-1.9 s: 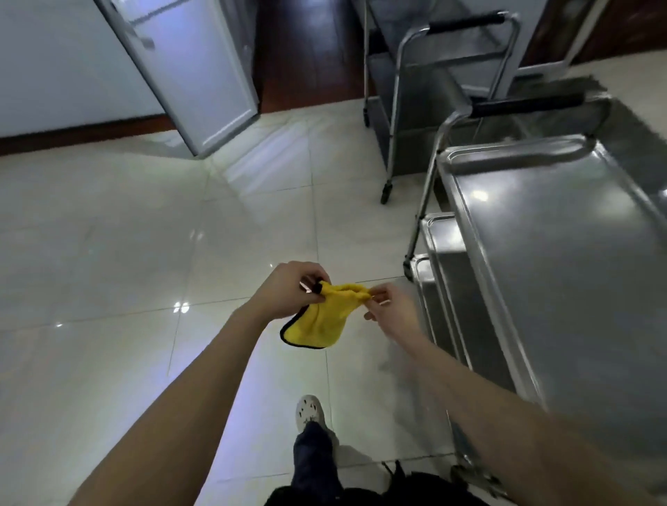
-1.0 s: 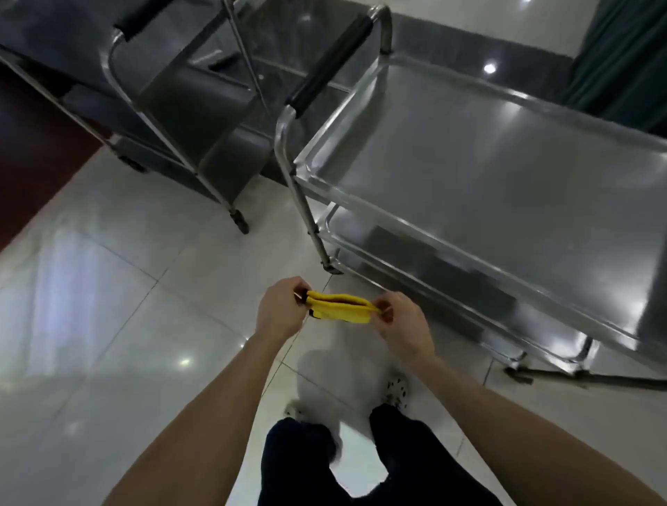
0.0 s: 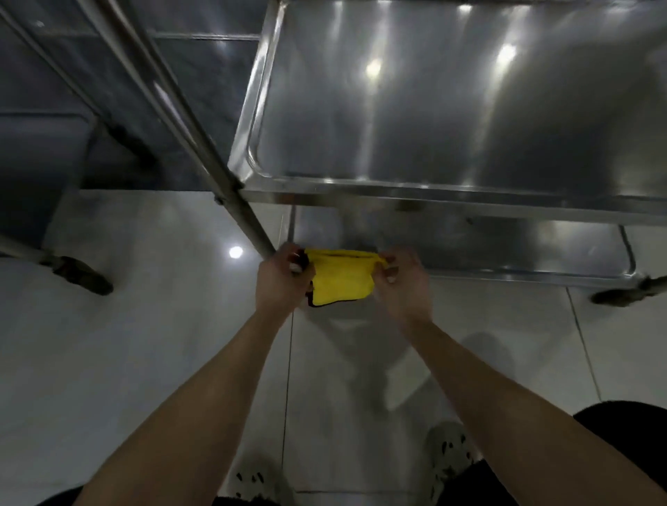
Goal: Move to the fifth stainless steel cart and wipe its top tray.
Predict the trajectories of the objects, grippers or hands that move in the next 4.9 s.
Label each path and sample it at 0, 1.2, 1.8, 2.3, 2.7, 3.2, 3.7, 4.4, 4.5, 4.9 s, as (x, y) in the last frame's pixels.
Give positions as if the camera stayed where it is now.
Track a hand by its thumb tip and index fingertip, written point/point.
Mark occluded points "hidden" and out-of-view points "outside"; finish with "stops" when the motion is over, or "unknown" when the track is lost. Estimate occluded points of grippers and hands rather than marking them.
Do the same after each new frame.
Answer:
yellow cloth with black trim: (341, 276) (330, 215) (327, 226) (378, 219) (374, 227) (375, 182) (403, 227) (451, 216) (461, 182) (408, 185)
left hand: (307, 268)/(303, 257) (271, 230)/(273, 238) (272, 227)/(269, 237) (335, 248)/(323, 252) (322, 211)/(309, 201) (330, 224)/(316, 208) (327, 219)/(315, 205) (394, 226)/(378, 211) (396, 226)/(381, 210) (391, 224)/(375, 207)
right hand: (378, 269)/(379, 262) (297, 219)/(307, 193) (302, 242)/(304, 215) (352, 229)/(366, 203) (367, 239)/(358, 217) (358, 183)/(361, 160) (395, 235)/(388, 215) (441, 225)/(435, 203) (449, 184)/(452, 164) (402, 191)/(399, 172)

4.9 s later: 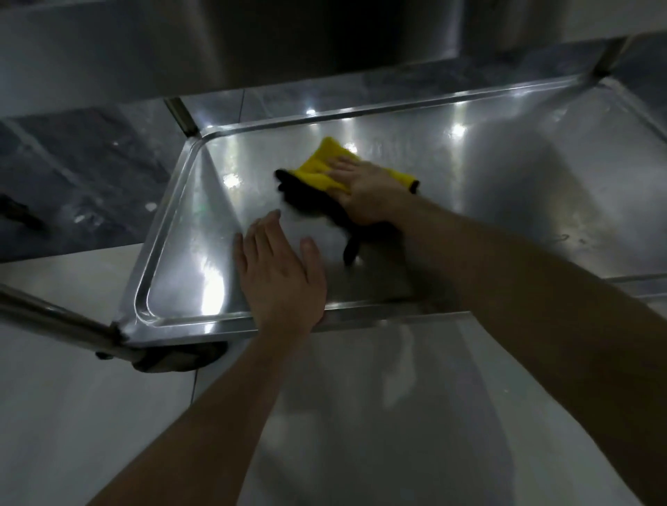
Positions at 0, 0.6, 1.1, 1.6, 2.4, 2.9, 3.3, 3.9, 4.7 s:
yellow cloth with black trim: (341, 185) (341, 166) (429, 183) (417, 216) (604, 236) (573, 234) (555, 206) (566, 253) (531, 188)
left hand: (300, 238)/(274, 216) (203, 248)/(184, 238) (203, 243)/(188, 229) (352, 236)/(322, 213) (356, 237)/(331, 219) (488, 246)/(448, 219) (487, 242)/(448, 213) (486, 247)/(443, 220) (490, 244)/(446, 214)
right hand: (331, 193)/(325, 169) (310, 167)/(316, 150) (405, 181)/(414, 162) (407, 231)/(398, 205) (575, 235)/(588, 209) (564, 257)/(541, 226) (539, 230)/(525, 195) (557, 275)/(534, 241) (496, 210)/(495, 178)

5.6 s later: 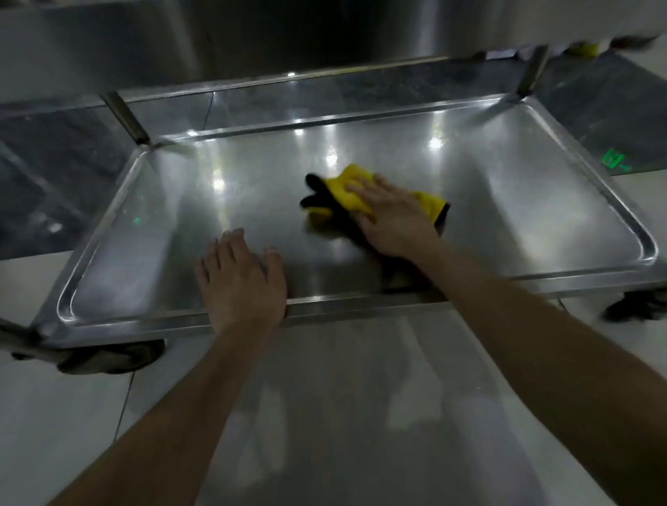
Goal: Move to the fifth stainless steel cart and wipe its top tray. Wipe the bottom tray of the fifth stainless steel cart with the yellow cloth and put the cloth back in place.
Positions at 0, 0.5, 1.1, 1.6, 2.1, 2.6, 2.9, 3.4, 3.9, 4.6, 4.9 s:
yellow cloth with black trim: (373, 203) (321, 217) (288, 254) (246, 179) (203, 268) (192, 261) (162, 215) (107, 292) (253, 296) (113, 362) (59, 392)
left hand: (263, 249)/(234, 234) (253, 245)/(227, 227) (136, 262)/(123, 244) (139, 263)/(122, 244) (111, 269)/(103, 244) outside outside outside (81, 345)/(69, 351) (108, 331)/(124, 304) outside/(39, 318)
right hand: (356, 214)/(350, 183) (304, 238)/(293, 210) (265, 265)/(261, 236) (221, 179)/(221, 157) (186, 291)/(173, 266) (171, 272)/(162, 249) (128, 221)/(129, 197) (81, 330)/(62, 298) (257, 322)/(220, 291) (192, 343)/(216, 282) (151, 351)/(174, 310)

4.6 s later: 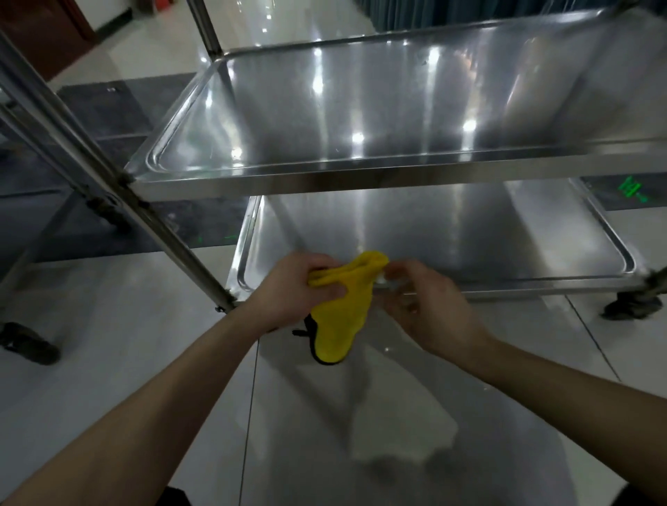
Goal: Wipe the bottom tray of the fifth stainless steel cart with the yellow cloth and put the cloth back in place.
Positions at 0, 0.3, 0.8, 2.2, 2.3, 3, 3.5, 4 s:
yellow cloth with black trim: (340, 305) (316, 317) (239, 304) hidden hidden outside outside outside
left hand: (341, 289)/(340, 278) (309, 295)/(315, 280) (161, 316)/(154, 284) unknown
right hand: (379, 297)/(386, 269) (349, 303)/(356, 283) (306, 278)/(315, 256) unknown

